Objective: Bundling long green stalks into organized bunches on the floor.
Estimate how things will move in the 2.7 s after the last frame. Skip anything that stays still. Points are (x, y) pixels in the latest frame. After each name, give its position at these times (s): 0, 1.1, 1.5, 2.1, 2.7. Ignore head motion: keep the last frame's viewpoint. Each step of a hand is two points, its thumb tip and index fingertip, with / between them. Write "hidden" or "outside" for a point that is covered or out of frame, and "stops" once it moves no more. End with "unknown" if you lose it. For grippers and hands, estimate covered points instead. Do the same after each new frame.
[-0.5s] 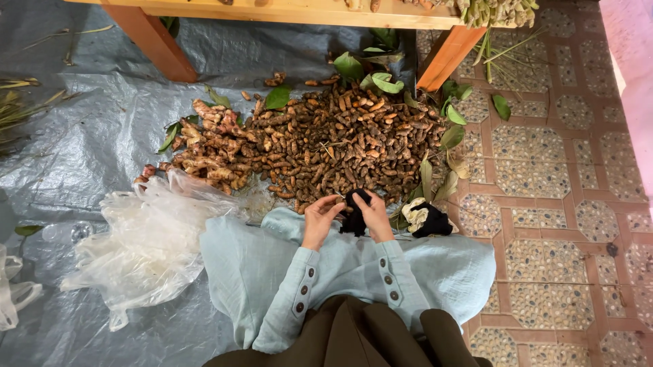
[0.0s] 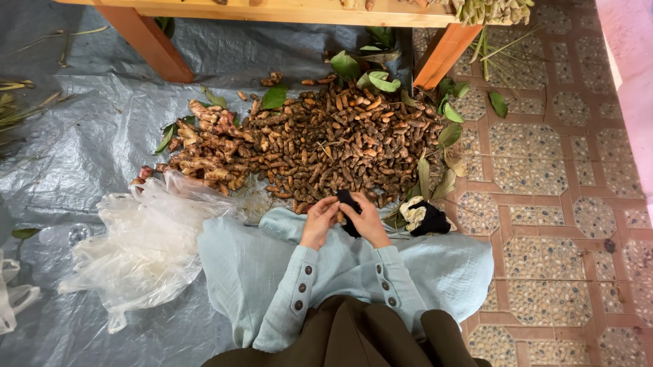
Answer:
right hand: (341, 202)/(340, 195) (355, 193)/(350, 199) (350, 197)/(349, 200) (356, 193)/(357, 199) (357, 194)/(356, 194)

